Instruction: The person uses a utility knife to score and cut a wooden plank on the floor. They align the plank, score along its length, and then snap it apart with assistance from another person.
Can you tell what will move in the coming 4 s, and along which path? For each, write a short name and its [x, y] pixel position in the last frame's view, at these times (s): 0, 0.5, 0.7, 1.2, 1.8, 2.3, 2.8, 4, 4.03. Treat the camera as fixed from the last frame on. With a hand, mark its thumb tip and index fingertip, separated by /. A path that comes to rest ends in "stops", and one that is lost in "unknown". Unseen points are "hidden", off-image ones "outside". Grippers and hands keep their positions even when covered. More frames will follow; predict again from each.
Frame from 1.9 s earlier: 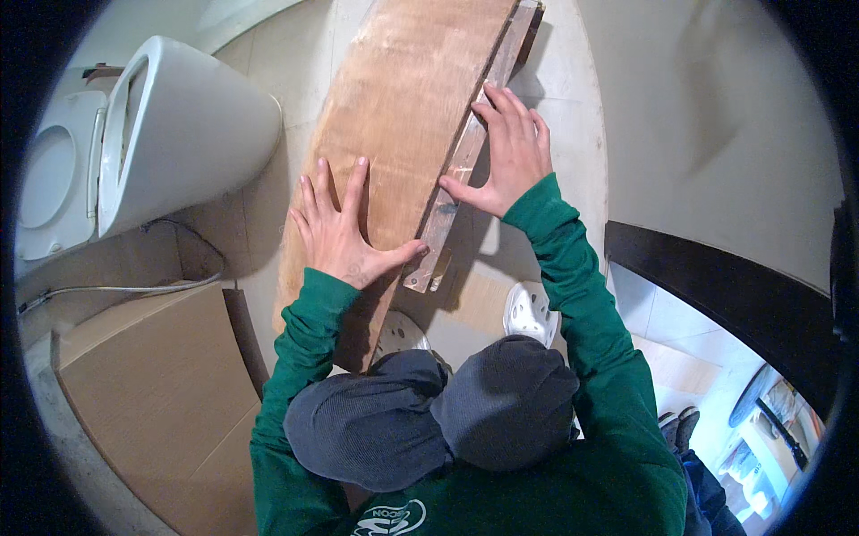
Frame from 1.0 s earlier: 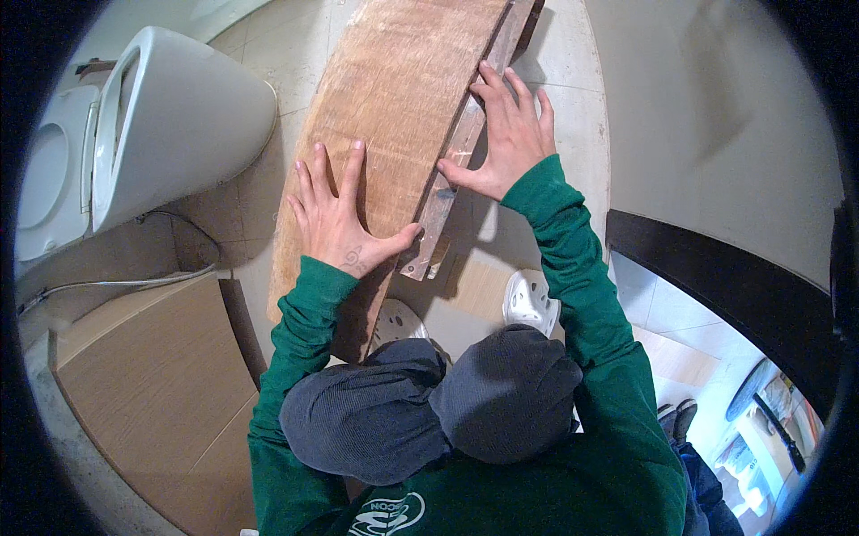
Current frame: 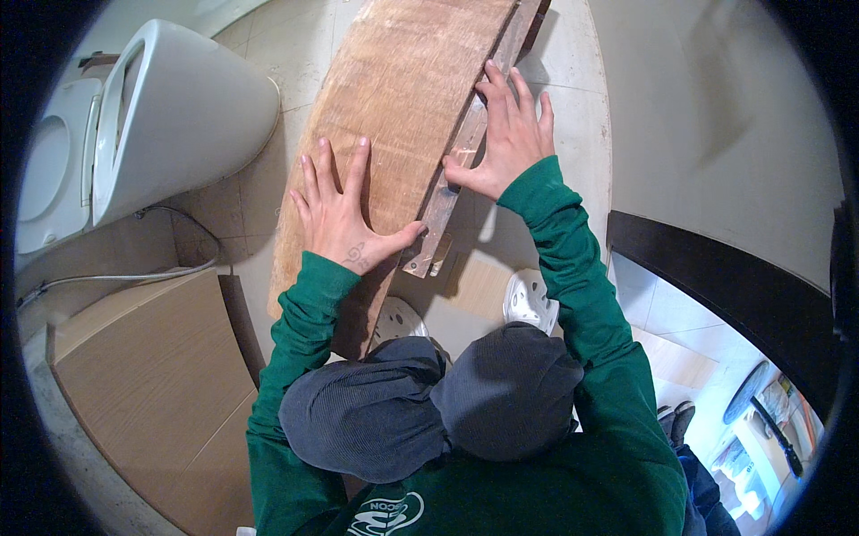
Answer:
long plywood plank: [396, 123] [395, 123] [418, 86] stops
right hand: [454, 159]/[486, 83] [455, 159]/[486, 82] [465, 162]/[519, 68] [495, 140]/[487, 91] [468, 155]/[457, 104] outside outside unknown

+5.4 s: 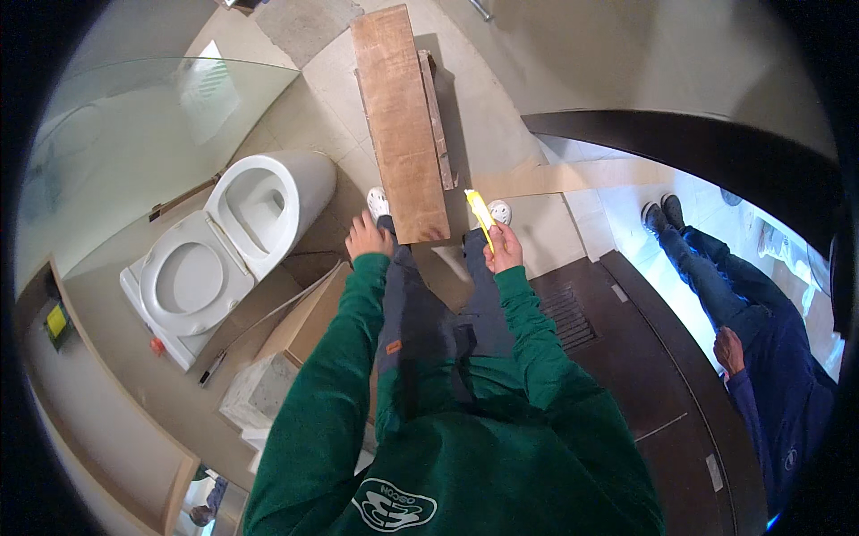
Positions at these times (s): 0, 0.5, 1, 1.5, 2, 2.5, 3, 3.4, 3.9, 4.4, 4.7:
yellow utility knife: [481, 217] [460, 170] [458, 160] [459, 154] [442, 129] [444, 137] [447, 132] [435, 128] [433, 129] [435, 147] [436, 150]
left hand: [382, 228]/[366, 213] [410, 108]/[401, 95] stops
right hand: [490, 228]/[488, 221] [459, 181]/[462, 172] [459, 168]/[460, 164] [459, 162]/[461, 160] [441, 140]/[450, 131] [441, 146]/[443, 136] [442, 135]/[449, 134] [432, 134]/[439, 133] [430, 136]/[437, 134] [433, 155]/[439, 150] [433, 158]/[439, 153]

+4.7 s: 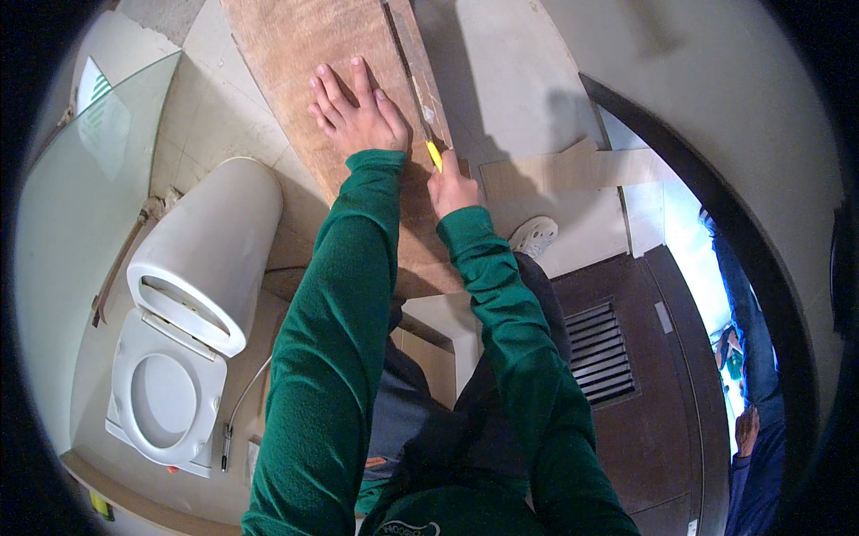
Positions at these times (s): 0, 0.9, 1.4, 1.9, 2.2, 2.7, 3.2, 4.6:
long plywood plank: [344, 84] [344, 84] [353, 100] [349, 98] [342, 79] stops
yellow utility knife: [435, 155] [464, 110] [458, 106] [470, 111] [489, 238] [488, 359] [521, 295] [445, 136]
right hand: [431, 173]/[441, 160] [427, 127]/[455, 115] [425, 122]/[450, 112] [433, 126]/[457, 115] [468, 247]/[483, 240] [492, 381]/[507, 370] [506, 310]/[515, 306] [431, 139]/[445, 138]

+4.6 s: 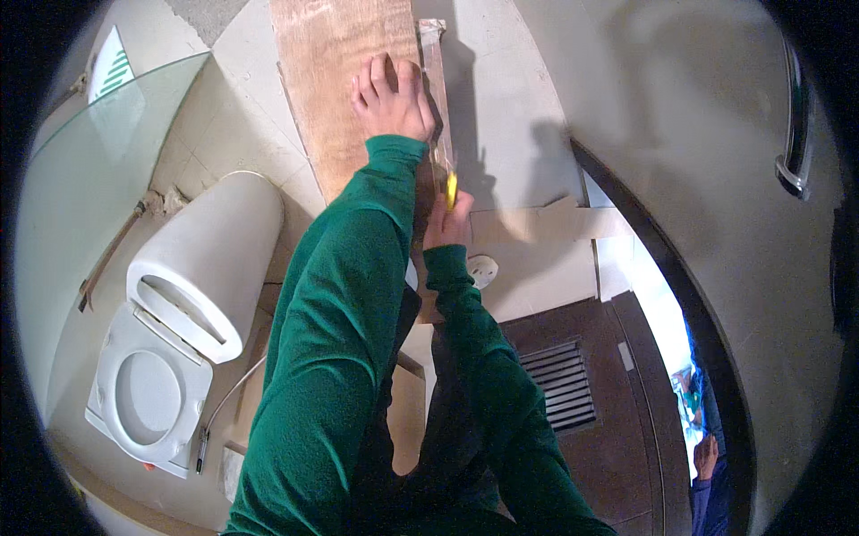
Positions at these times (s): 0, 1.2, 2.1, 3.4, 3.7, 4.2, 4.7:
yellow utility knife: [451, 190] [436, 206] [467, 171] [542, 419] [564, 477] [549, 502] [540, 407]
small pale wood strip: hidden hidden hidden [512, 422] [547, 482] [510, 529] [371, 508]
left hand: [418, 77]/[408, 60] [418, 80]/[407, 41] [374, 113]/[358, 72] [287, 516]/[227, 508] outside [514, 532]/[513, 522] [399, 509]/[379, 505]
right hand: [440, 193]/[451, 192] [432, 218]/[444, 198] [436, 182]/[458, 170] [522, 425]/[529, 416] [550, 485]/[543, 475] [529, 509]/[532, 501] [524, 417]/[530, 406]

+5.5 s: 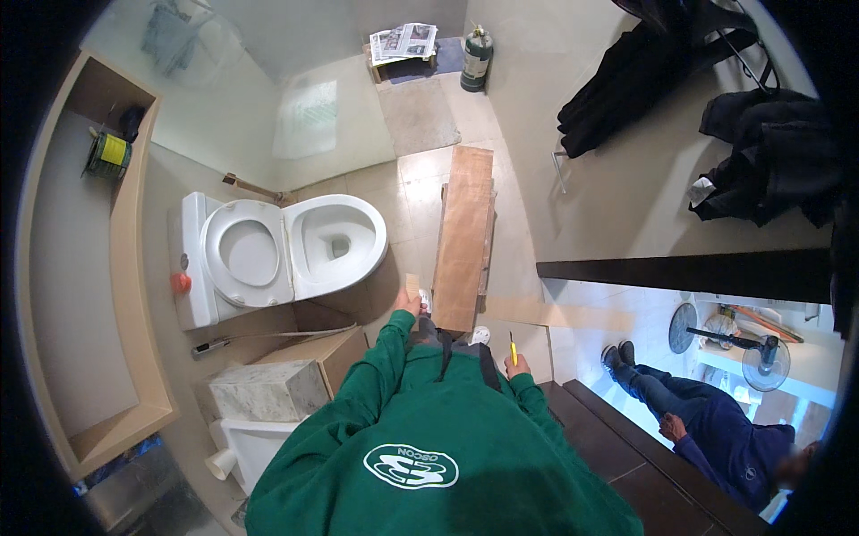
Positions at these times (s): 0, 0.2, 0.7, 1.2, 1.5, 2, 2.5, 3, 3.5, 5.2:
long plywood plank: [464, 237] [464, 237] [464, 237] [464, 237] [464, 237] [464, 237] [450, 248] [452, 252] stops
yellow utility knife: [514, 354] [505, 355] [504, 357] [494, 360] [486, 339] [475, 328] [488, 299] [485, 291] stops
small pale wood strip: [412, 288] [421, 284] [410, 286] [404, 303] [400, 319] [457, 318] [477, 289] [477, 281] [477, 278] [479, 271]
left hand: [421, 296]/[414, 290] [428, 295]/[425, 288] [415, 287]/[416, 283] [409, 305]/[408, 305] [406, 321]/[401, 320] [457, 314]/[455, 313] [442, 318]/[439, 336] [439, 314]/[439, 330] [436, 319]/[444, 333] [444, 313]/[445, 331]
right hand: [504, 358]/[509, 359] [496, 360]/[502, 360] [494, 360]/[501, 361] [485, 360]/[486, 368] [476, 337]/[476, 344] [463, 327]/[464, 327] [479, 299]/[482, 299] [479, 290]/[483, 292] stops

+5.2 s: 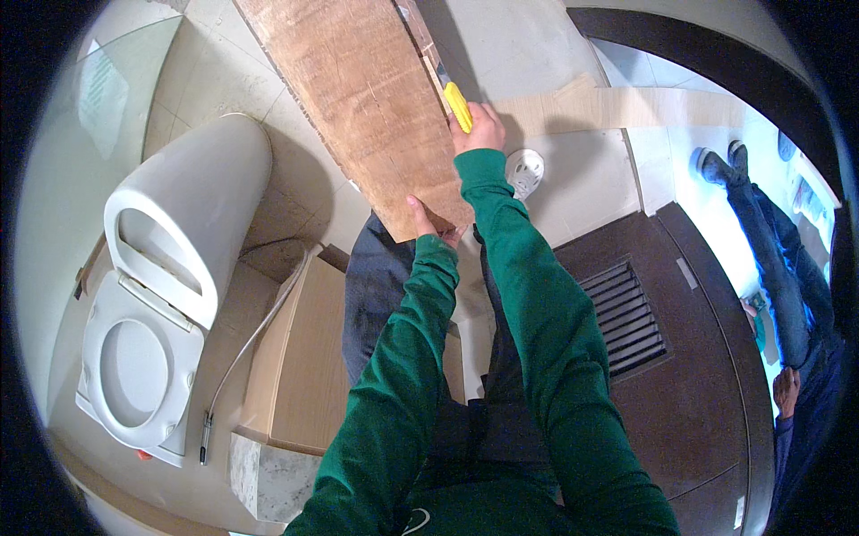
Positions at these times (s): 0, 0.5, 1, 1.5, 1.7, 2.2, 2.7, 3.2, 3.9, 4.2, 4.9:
long plywood plank: [354, 72] [351, 63] [348, 61] [342, 53] [341, 51] [349, 56] stops
yellow utility knife: [458, 107] [467, 104] [453, 81] [449, 81] [456, 82] [468, 129] [464, 126] [464, 125] [464, 125] [465, 117] [448, 75]
small pale wood strip: [435, 74] [435, 85] [430, 73] [428, 69] [429, 67] [441, 94] [441, 93] [440, 90] [440, 90] [441, 89] [437, 75]
left hand: [405, 198]/[433, 203] [366, 225]/[373, 249] [369, 136]/[325, 149] [370, 137]/[329, 146] [368, 138]/[329, 145] [374, 159]/[338, 165] stops
right hand: [452, 119]/[466, 113] [452, 104]/[453, 97] [438, 85]/[444, 75] [438, 84]/[442, 76] [447, 85]/[449, 77] [446, 137]/[455, 118] [443, 133]/[452, 114] [443, 132]/[451, 113] [444, 133]/[451, 115] [445, 121]/[453, 102] [429, 81]/[441, 64]

